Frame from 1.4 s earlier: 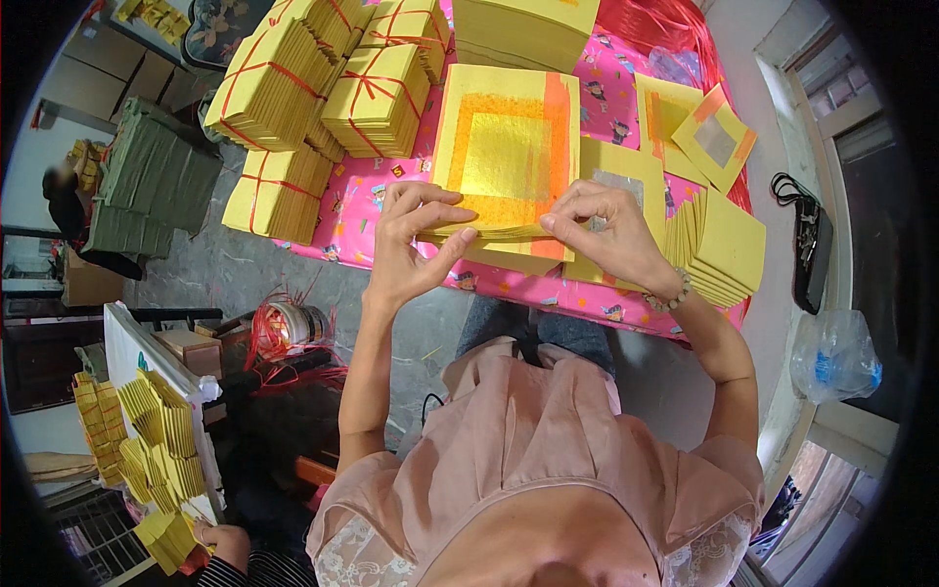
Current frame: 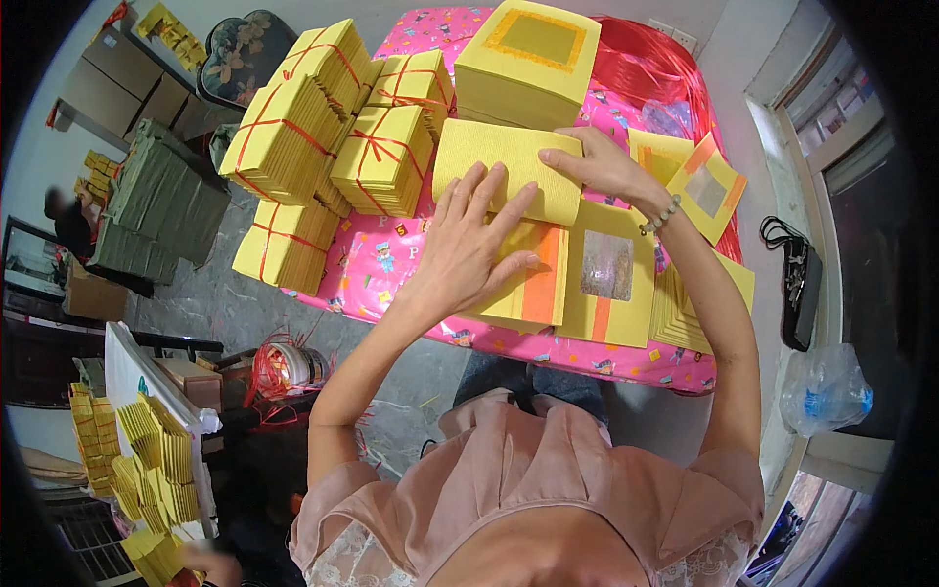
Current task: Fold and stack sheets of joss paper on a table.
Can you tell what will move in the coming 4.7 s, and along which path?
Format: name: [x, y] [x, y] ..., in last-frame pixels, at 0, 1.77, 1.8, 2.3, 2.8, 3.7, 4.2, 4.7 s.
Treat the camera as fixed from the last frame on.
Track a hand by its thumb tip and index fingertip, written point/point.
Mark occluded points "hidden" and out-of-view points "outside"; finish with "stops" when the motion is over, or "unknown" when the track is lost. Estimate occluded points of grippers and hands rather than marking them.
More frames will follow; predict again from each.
left hand: [533, 255]/[528, 187] [507, 229]/[520, 195] [505, 228]/[520, 195] [502, 225]/[514, 194] [503, 240]/[511, 201] [497, 243]/[505, 200] [506, 248]/[519, 208] [511, 247]/[519, 206]
right hand: [539, 152]/[538, 153] [505, 148]/[504, 140] [506, 148]/[504, 140] [506, 153]/[502, 141] [535, 238]/[523, 198] [551, 221]/[567, 230] [551, 218]/[559, 235] [560, 217]/[572, 200]

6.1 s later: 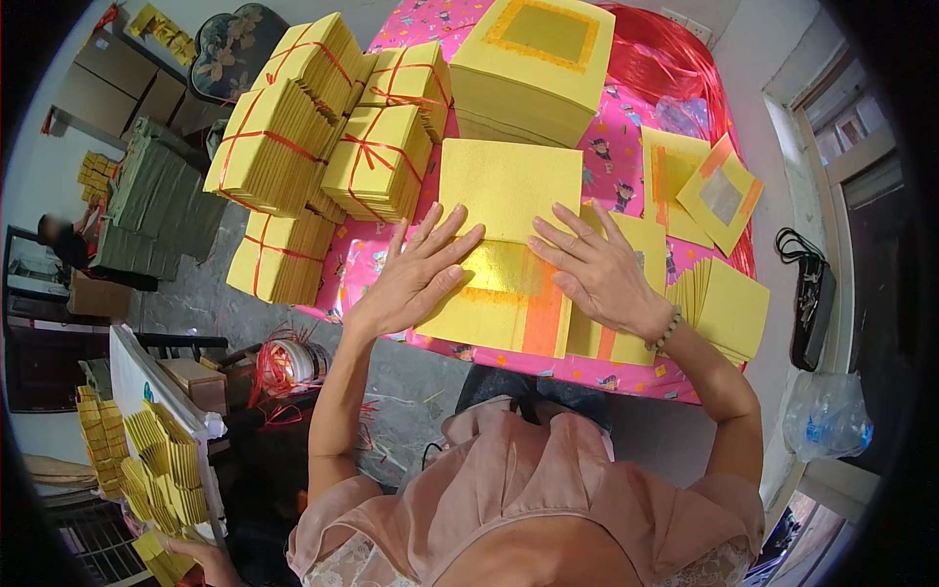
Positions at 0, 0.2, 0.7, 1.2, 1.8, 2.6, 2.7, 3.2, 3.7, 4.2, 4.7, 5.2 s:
yellow joss paper with gold foil: [509, 191] [510, 190] [508, 183] [473, 176] [376, 277] stops
yellow joss paper with gold foil: [499, 285] [499, 285] [499, 285] [499, 285] [499, 285] [500, 250] [501, 247] [505, 245] [505, 246] [506, 247] [505, 240] [509, 191]
left hand: [466, 272]/[478, 228] [465, 271]/[479, 228] [427, 197]/[424, 176] [425, 186]/[409, 163] [343, 294]/[344, 280] [481, 345]/[483, 310] [492, 346]/[495, 316] [485, 327]/[491, 312] [485, 327]/[489, 315] [485, 329]/[489, 315] [490, 315]/[482, 304] [529, 288]/[538, 227]
right hand: [554, 275]/[534, 240] [555, 272]/[537, 240] [549, 239]/[544, 213] [543, 235]/[534, 213] [555, 348]/[556, 313] [551, 333]/[551, 323] [552, 330]/[550, 322] [544, 320]/[548, 318] [546, 320]/[549, 318] [545, 321]/[549, 321] [541, 328]/[551, 299] [555, 179]/[559, 180]

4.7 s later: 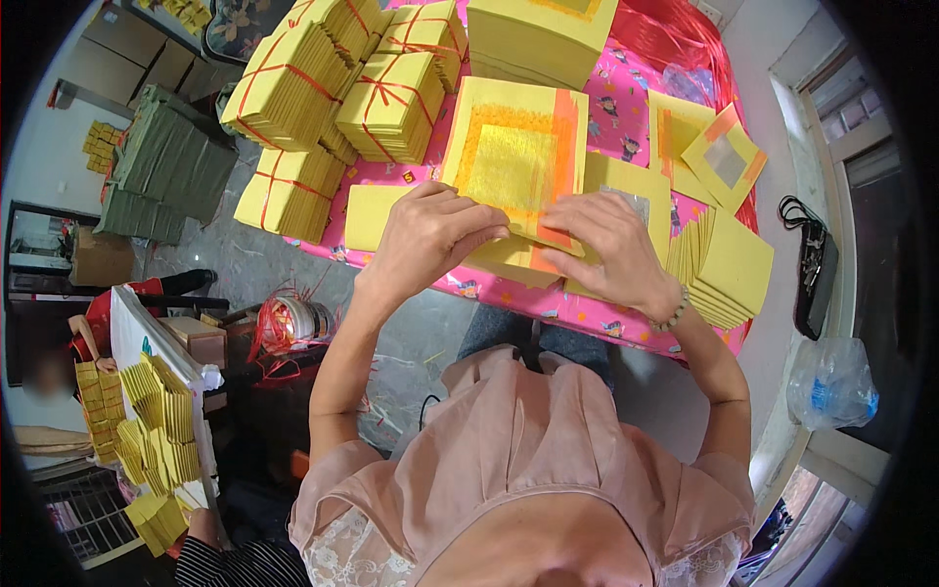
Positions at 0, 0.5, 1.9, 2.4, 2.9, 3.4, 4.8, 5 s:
yellow joss paper with gold foil: [515, 161] [520, 117] [517, 114] [527, 112] [531, 116] [530, 117] [521, 116] [521, 118]
left hand: [498, 235]/[490, 225] [537, 214]/[546, 151] [545, 205]/[535, 144] [535, 207]/[530, 151] unknown
right hand: [548, 252]/[559, 224] [563, 114]/[567, 121] [525, 101]/[523, 87] [584, 154]/[598, 163] [566, 167]/[577, 185] [565, 168]/[575, 187] [562, 213]/[546, 162] [557, 215]/[541, 168]

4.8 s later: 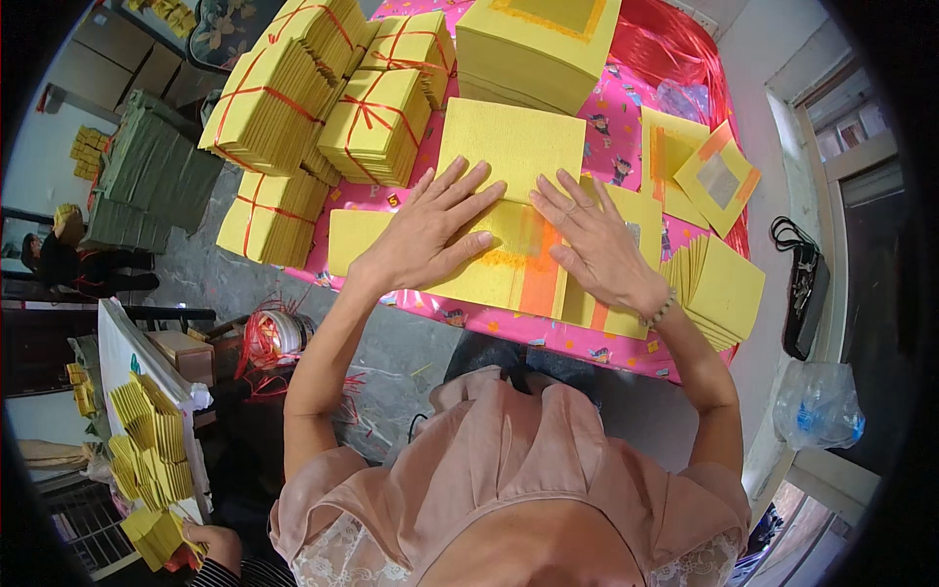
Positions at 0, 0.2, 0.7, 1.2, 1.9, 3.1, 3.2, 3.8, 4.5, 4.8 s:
yellow joss paper with gold foil: [511, 151] [512, 152] [510, 152] [510, 144] [347, 182] [383, 239] [382, 241] [364, 246] stops
yellow joss paper with gold foil: [506, 249] [506, 249] [506, 249] [506, 249] [506, 249] [506, 249] [506, 249] [502, 190] [502, 192] [499, 200]
left hand: [491, 239]/[498, 185] [487, 236]/[499, 186] [464, 226]/[478, 181] [428, 149]/[424, 138] [302, 220]/[301, 196] [342, 256]/[331, 241] [339, 255]/[326, 240] [445, 249]/[432, 201] [439, 242]/[436, 221] [439, 242]/[437, 224]
right hand: [551, 249]/[536, 193] [546, 249]/[529, 199] [548, 237]/[531, 195] [545, 195]/[543, 175] [555, 234]/[546, 213] [540, 299]/[544, 262] [539, 304]/[544, 265] [550, 252]/[554, 245] [540, 241]/[542, 249] [538, 230]/[543, 246]

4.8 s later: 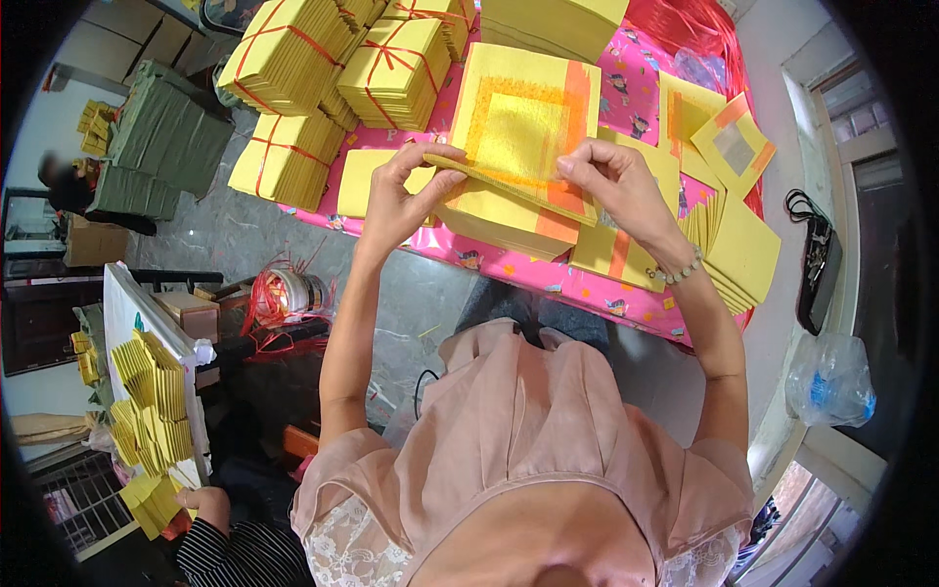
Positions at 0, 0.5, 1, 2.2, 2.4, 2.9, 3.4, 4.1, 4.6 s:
yellow joss paper with gold foil: [521, 135] [526, 124] [527, 129] [530, 113] [537, 93] [536, 81] [528, 82] [526, 88] [532, 78]
left hand: [459, 175]/[458, 157] [457, 182]/[456, 165] [459, 174]/[456, 158] [467, 137]/[458, 117] [478, 93]/[448, 39] [541, 170]/[546, 98] unknown
right hand: [561, 161]/[564, 181] [560, 204]/[570, 210] [558, 180]/[565, 201] [570, 168]/[578, 154] [579, 128]/[579, 119] [574, 90]/[578, 95] [551, 70]/[546, 49] [541, 78]/[535, 57] [562, 160]/[550, 124]

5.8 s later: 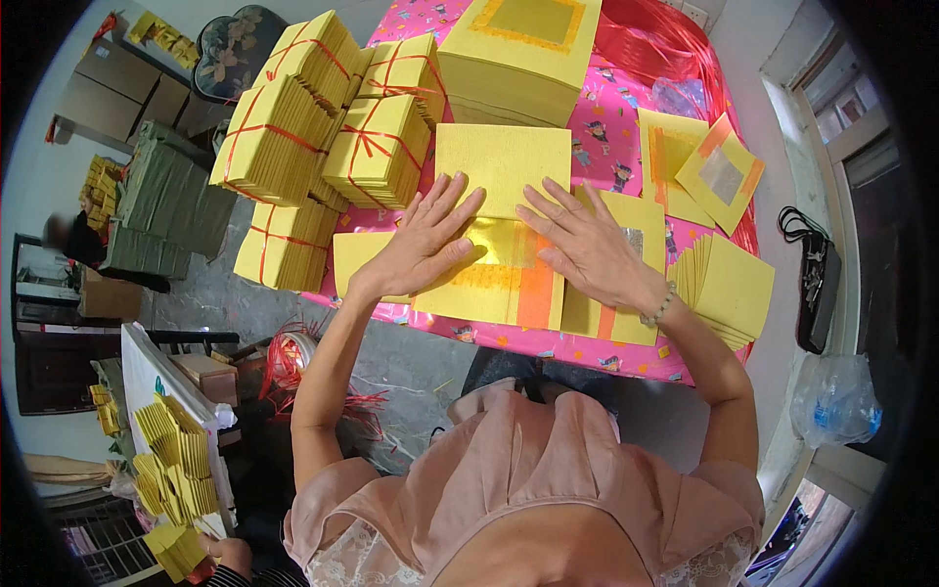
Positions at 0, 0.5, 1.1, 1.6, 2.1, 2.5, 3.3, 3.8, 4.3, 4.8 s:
yellow joss paper with gold foil: [503, 170] [502, 172] [501, 163] [497, 159] [469, 205] [354, 235] [389, 263] [391, 262] [380, 262] [380, 262]
yellow joss paper with gold foil: [496, 267] [496, 267] [496, 267] [496, 267] [496, 267] [496, 267] [496, 267] [485, 242] [563, 200] [700, 136]
left hand: [472, 245]/[477, 191] [443, 220]/[454, 185] [441, 164]/[411, 153] [435, 188]/[430, 160] [412, 229]/[401, 197] [317, 255]/[310, 228] [367, 270]/[360, 256] [358, 272]/[336, 247] [386, 278]/[373, 250] [383, 280]/[372, 252]
right hand: [541, 254]/[524, 207] [532, 234]/[523, 200] [531, 208]/[529, 188] [575, 203]/[592, 169] [543, 222]/[555, 210] [525, 223]/[521, 199] [546, 333]/[545, 279] [556, 311]/[546, 291] [669, 222]/[660, 198] [745, 101]/[739, 100]

